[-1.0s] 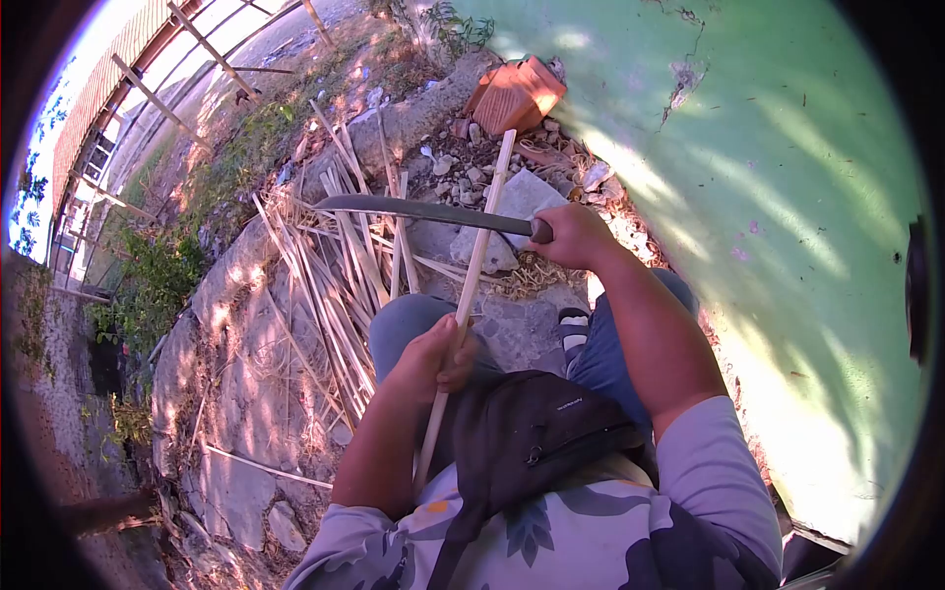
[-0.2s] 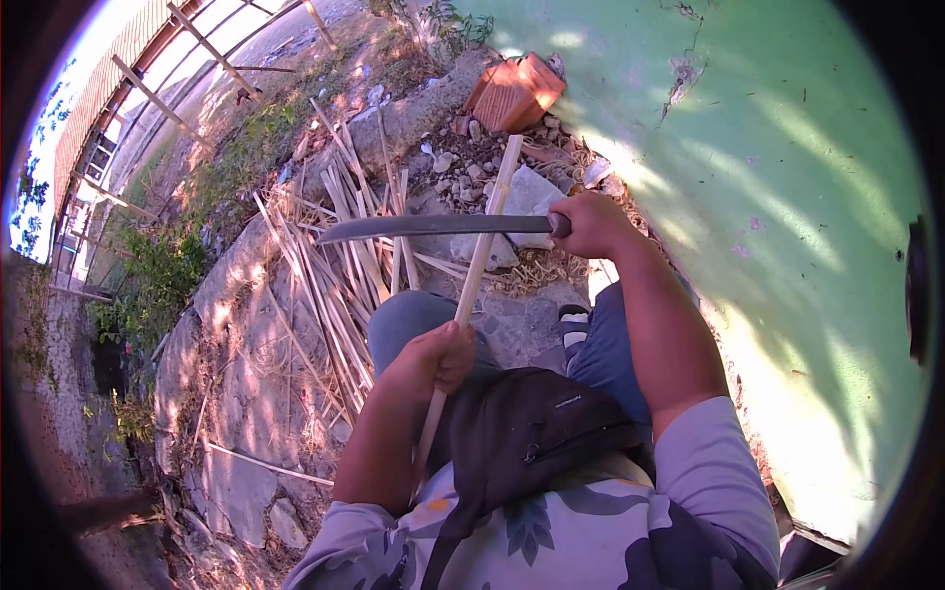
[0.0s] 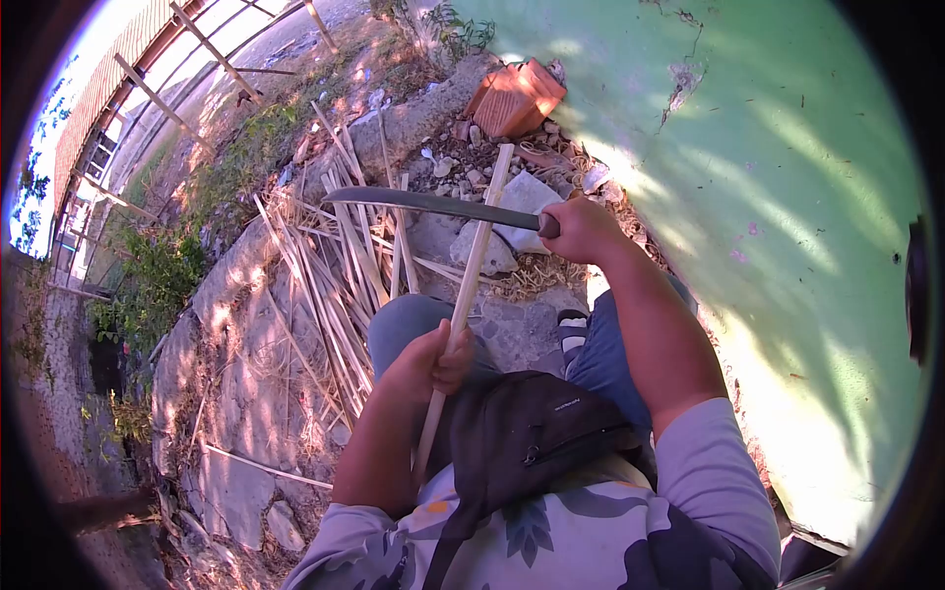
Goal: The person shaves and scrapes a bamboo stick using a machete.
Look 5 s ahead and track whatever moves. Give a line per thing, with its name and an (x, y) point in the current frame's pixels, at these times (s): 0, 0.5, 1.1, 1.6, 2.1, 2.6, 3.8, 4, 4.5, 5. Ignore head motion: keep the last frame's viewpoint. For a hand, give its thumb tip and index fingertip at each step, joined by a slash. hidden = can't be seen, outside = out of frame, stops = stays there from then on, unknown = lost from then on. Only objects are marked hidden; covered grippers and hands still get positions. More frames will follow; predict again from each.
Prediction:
long dark machete: (446, 206) (455, 196) (457, 203) (479, 159) (461, 188) (443, 235) (519, 144) (510, 150) (494, 118) (478, 167)
left hand: (441, 317)/(460, 343) (454, 335)/(461, 338) (457, 344)/(462, 340) (462, 349)/(464, 338) (458, 354)/(463, 342) (457, 349)/(463, 339) (443, 366)/(454, 347) (448, 354)/(455, 343) (470, 336)/(474, 341) (472, 336)/(475, 341)
right hand: (547, 243)/(552, 232) (555, 236)/(555, 228) (555, 239)/(559, 230) (558, 224)/(561, 216) (558, 231)/(558, 223) (549, 247)/(549, 238) (578, 211)/(584, 201) (569, 214)/(579, 202) (557, 207)/(573, 201) (555, 221)/(565, 213)

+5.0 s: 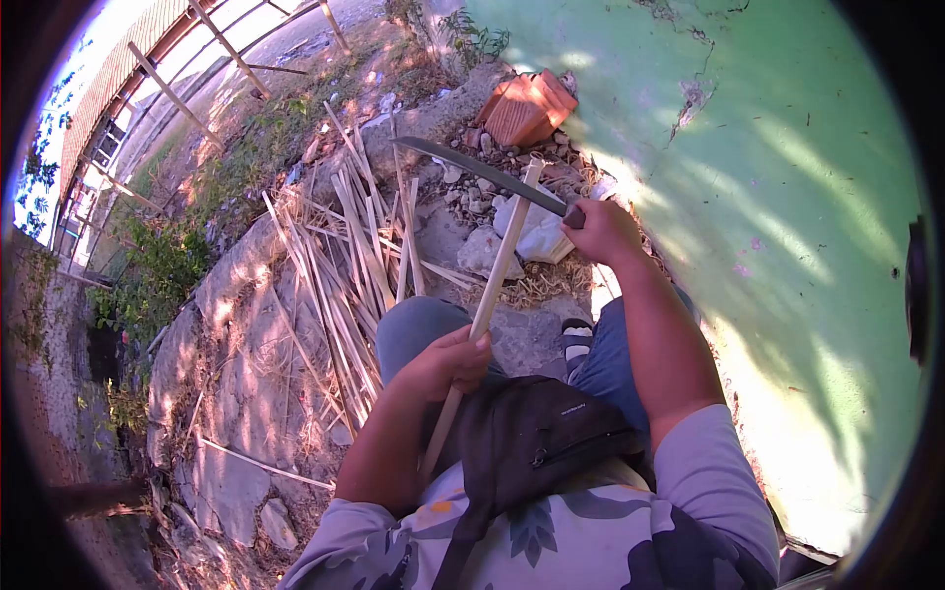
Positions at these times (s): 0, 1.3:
long dark machete: (493, 174) (464, 223)
right hand: (566, 230)/(575, 222) (553, 259)/(557, 247)

